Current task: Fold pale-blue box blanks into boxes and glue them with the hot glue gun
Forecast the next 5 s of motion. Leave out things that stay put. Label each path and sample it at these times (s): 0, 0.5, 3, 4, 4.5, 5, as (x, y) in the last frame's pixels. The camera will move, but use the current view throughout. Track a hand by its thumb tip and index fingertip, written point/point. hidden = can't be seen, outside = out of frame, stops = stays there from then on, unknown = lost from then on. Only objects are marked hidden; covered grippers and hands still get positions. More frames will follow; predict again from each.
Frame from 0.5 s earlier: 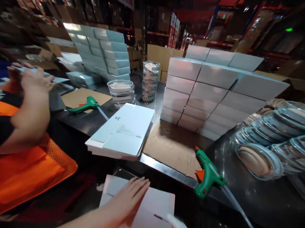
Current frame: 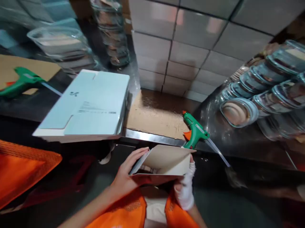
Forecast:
pale-blue folding box: (162, 165) (165, 176) (154, 163) (155, 174) (145, 161) (175, 169)
left hand: (146, 175)/(146, 153) (154, 190)/(149, 163) (147, 157)/(145, 149) (149, 158)/(147, 155) (135, 148)/(132, 145) (164, 192)/(166, 155)

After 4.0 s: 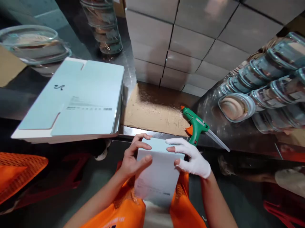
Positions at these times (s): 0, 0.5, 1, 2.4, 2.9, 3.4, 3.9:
pale-blue folding box: (157, 171) (147, 159) (177, 165) (155, 155) (162, 158) (171, 161) (176, 189)
oval glass container with lid: (236, 107) (236, 107) (236, 107) (199, 146) (181, 154) (170, 160) hidden
left hand: (150, 155)/(148, 152) (136, 146)/(133, 144) (167, 188)/(168, 152) (141, 179)/(148, 142) unknown
right hand: (176, 163)/(170, 151) (186, 180)/(186, 177) (187, 186)/(187, 191) (224, 157)/(219, 131) unknown

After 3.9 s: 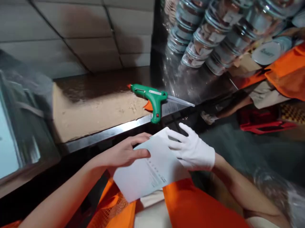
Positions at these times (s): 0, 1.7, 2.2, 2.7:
pale-blue folding box: (150, 168) hidden (132, 154) (126, 155)
right hand: (171, 157)/(163, 150) (235, 137)/(220, 132) (156, 160)/(164, 126) (146, 141)/(157, 127)

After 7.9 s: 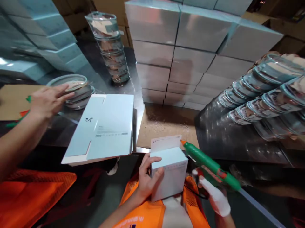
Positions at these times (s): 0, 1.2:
green hot glue gun: (211, 168) (203, 139)
pale-blue folding box: (168, 171) (172, 184)
left hand: (161, 168)/(160, 162) (159, 170)/(151, 155)
right hand: (199, 176)/(199, 173) (195, 163)/(182, 158)

